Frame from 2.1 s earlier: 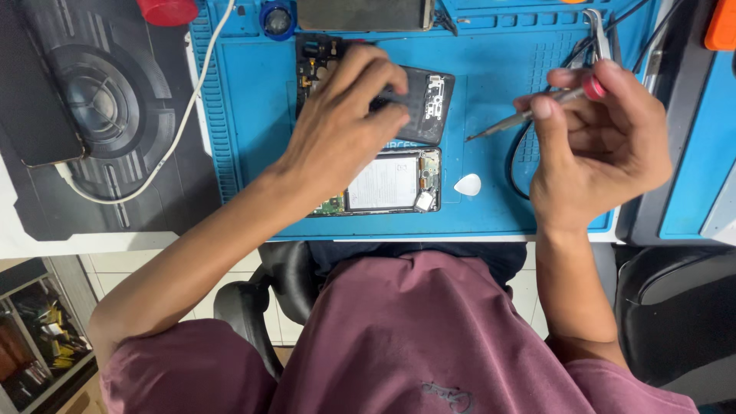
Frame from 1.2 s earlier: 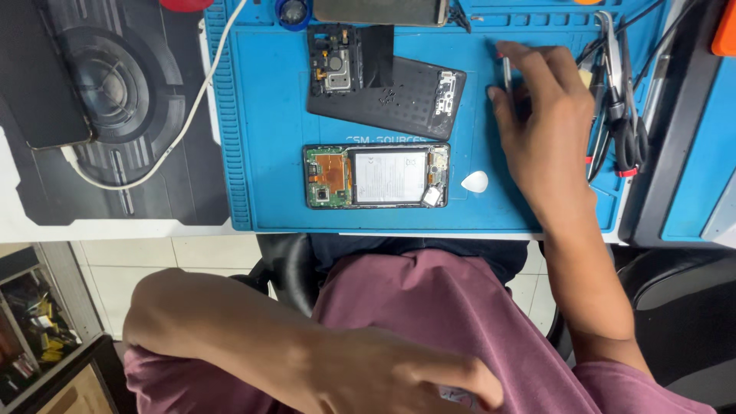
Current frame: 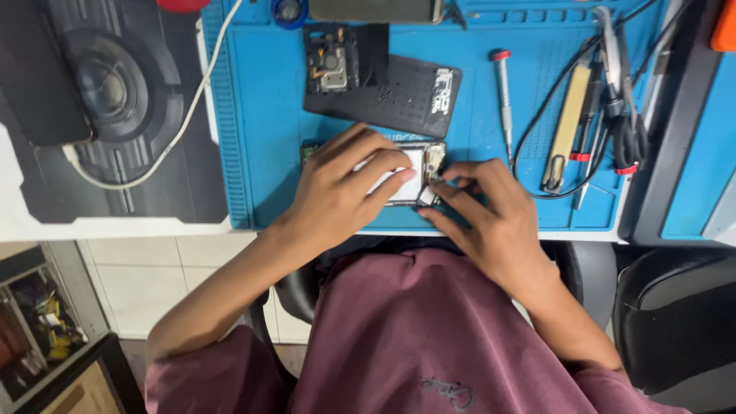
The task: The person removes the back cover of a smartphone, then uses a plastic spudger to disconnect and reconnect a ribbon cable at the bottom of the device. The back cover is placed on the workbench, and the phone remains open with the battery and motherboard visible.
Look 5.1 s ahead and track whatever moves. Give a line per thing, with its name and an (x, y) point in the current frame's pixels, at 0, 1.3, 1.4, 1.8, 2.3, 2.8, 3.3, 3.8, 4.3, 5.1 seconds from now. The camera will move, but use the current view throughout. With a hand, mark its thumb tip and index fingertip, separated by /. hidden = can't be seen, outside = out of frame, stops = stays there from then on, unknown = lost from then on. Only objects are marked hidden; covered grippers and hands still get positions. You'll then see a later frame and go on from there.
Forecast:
left hand: (412, 170)/(402, 164) (421, 218)/(410, 203) (424, 213)/(406, 201) (405, 165)/(436, 146) (406, 166)/(430, 155) (419, 182)/(429, 148) (392, 190)/(415, 174) (390, 199)/(419, 174) (389, 197)/(417, 176) (419, 160)/(426, 158)
right hand: (425, 215)/(437, 183) (443, 188)/(454, 164) (441, 189)/(452, 168) (429, 184)/(441, 162) (423, 181)/(436, 160) (424, 185)/(437, 163) (428, 193)/(441, 173) (431, 199)/(445, 181) (432, 202)/(449, 190) (425, 191)/(441, 178)

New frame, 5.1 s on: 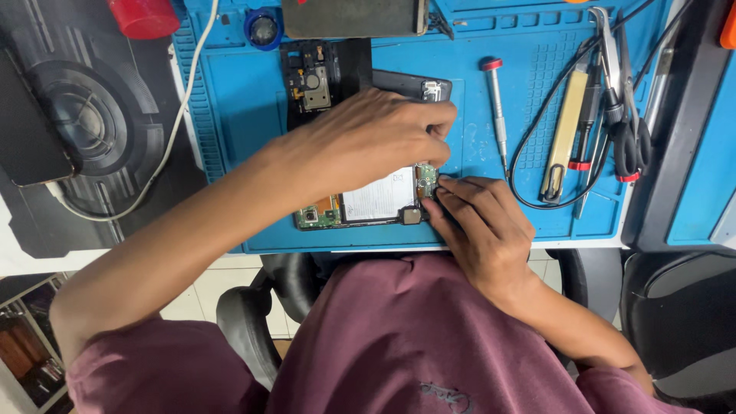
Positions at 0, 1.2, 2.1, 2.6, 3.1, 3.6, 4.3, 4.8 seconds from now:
left hand: (416, 163)/(422, 161) (433, 165)/(436, 160) (441, 166)/(432, 155) (431, 174)/(426, 151) (431, 165)/(412, 155) (422, 165)/(413, 160) (432, 168)/(419, 159) (422, 171)/(424, 151)

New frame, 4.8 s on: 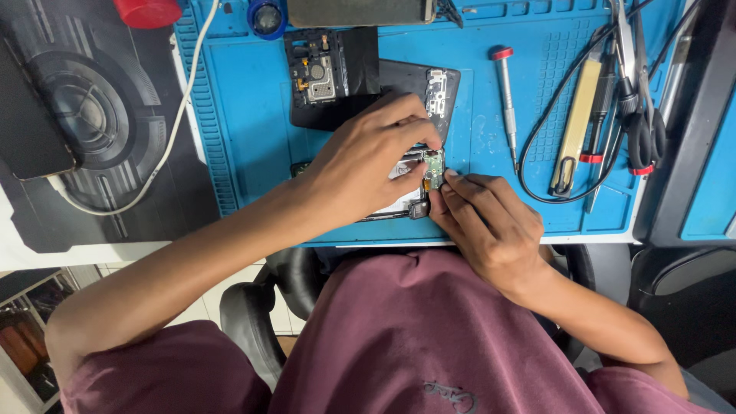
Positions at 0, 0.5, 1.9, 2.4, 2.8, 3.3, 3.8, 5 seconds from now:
left hand: (427, 166)/(429, 146) (425, 167)/(431, 151) (415, 235)/(421, 188) (414, 226)/(421, 185) (416, 226)/(429, 177) (419, 220)/(438, 183) (425, 219)/(429, 181) (427, 225)/(428, 182)
right hand: (434, 192)/(447, 183) (436, 196)/(450, 182) (442, 197)/(454, 175) (441, 193)/(454, 178) (444, 194)/(456, 177) (487, 167)/(495, 150) (460, 167)/(457, 141) (461, 158)/(459, 146)

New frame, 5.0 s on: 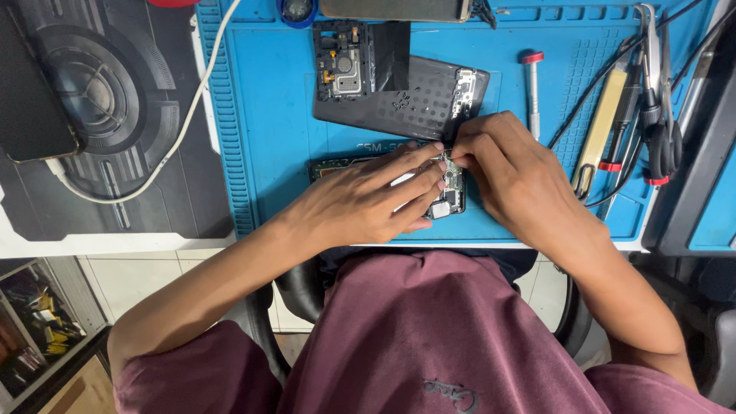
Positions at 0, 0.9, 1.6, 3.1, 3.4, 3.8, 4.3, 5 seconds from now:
opened smartphone with exposed battery: (388, 184) (388, 184) (385, 186) (392, 188) (392, 187) (392, 184) (400, 184) (438, 106)
thin teardrop-shaped prying pick: (487, 193) (487, 193) (487, 193) (471, 167) (466, 148) (475, 116) (481, 164) hidden
left hand: (429, 226)/(433, 184) (429, 226)/(431, 185) (421, 221)/(429, 190) (417, 228)/(435, 186) (417, 226)/(436, 182) (412, 219)/(434, 181) (427, 214)/(436, 196) (430, 224)/(377, 51)
right hand: (468, 161)/(467, 149) (480, 158)/(469, 143) (535, 134)/(543, 111) (487, 176)/(484, 157) (486, 172)/(478, 151) (486, 117)/(480, 102) (484, 178)/(468, 157) (525, 149)/(493, 149)

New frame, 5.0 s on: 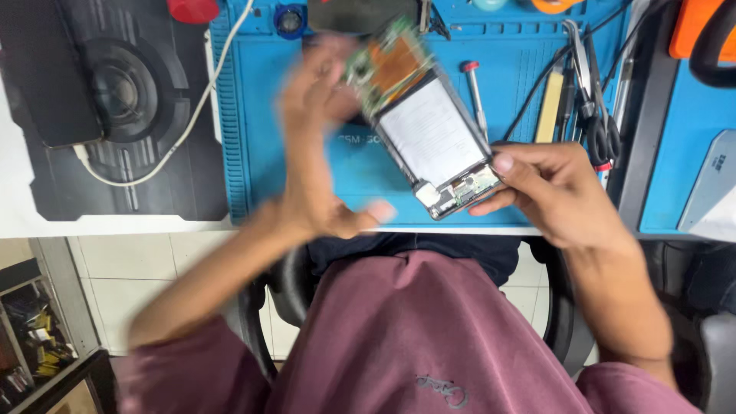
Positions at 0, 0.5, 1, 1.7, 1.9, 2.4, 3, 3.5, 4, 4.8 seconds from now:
opened smartphone with exposed battery: (421, 121) (436, 67) (378, 82) (412, 91) (415, 95) (437, 106) (451, 111) stops
thin teardrop-shaped prying pick: hidden hidden (444, 167) (473, 235) (450, 216) (466, 202) (460, 199) (461, 202) (463, 198) (458, 186)
left hand: (406, 210)/(354, 53) (409, 115)/(411, 57) (324, 114)/(370, 81) (428, 198)/(375, 82) (429, 193)/(370, 94) (438, 195)/(386, 105) (445, 205)/(394, 116) (447, 206)/(395, 119) (451, 205)/(396, 118) (448, 196)/(401, 113)
right hand: (500, 157)/(473, 159) (476, 150)/(441, 138) (456, 160)/(441, 157) (473, 227)/(486, 227) (447, 225)/(464, 223) (471, 204)/(483, 200) (472, 203)/(478, 189) (476, 205)/(480, 190) (477, 204)/(485, 190) (470, 193)/(469, 173)

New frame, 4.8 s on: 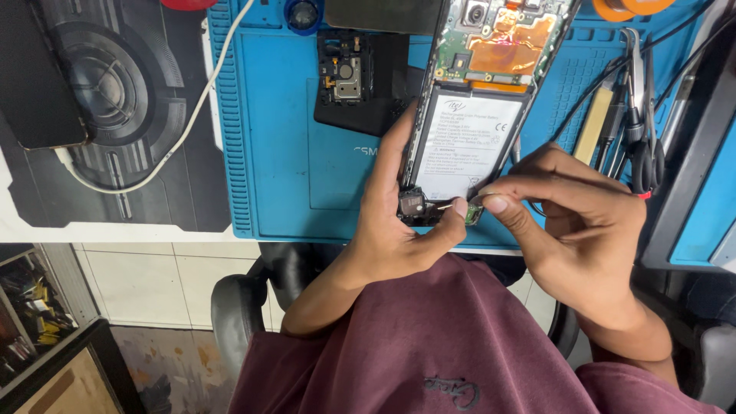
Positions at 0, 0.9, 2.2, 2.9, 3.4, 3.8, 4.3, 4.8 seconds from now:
opened smartphone with exposed battery: (477, 116) (469, 113) (453, 114) (459, 125) (454, 122) (456, 123) stops
thin teardrop-shaped prying pick: (477, 199) (472, 193) (457, 194) (463, 202) stops
left hand: (463, 204)/(420, 114) (456, 199)/(415, 110) (464, 216)/(406, 107) (477, 223)/(407, 107) (470, 221)/(384, 103) (482, 221)/(385, 100) (477, 222)/(381, 105) (482, 222)/(378, 108)
right hand: (488, 203)/(489, 183) (481, 196)/(479, 176) (465, 199)/(466, 180) (471, 203)/(470, 187) (471, 201)/(476, 185) (470, 205)/(475, 190) (471, 205)/(470, 184) (469, 206)/(471, 184)

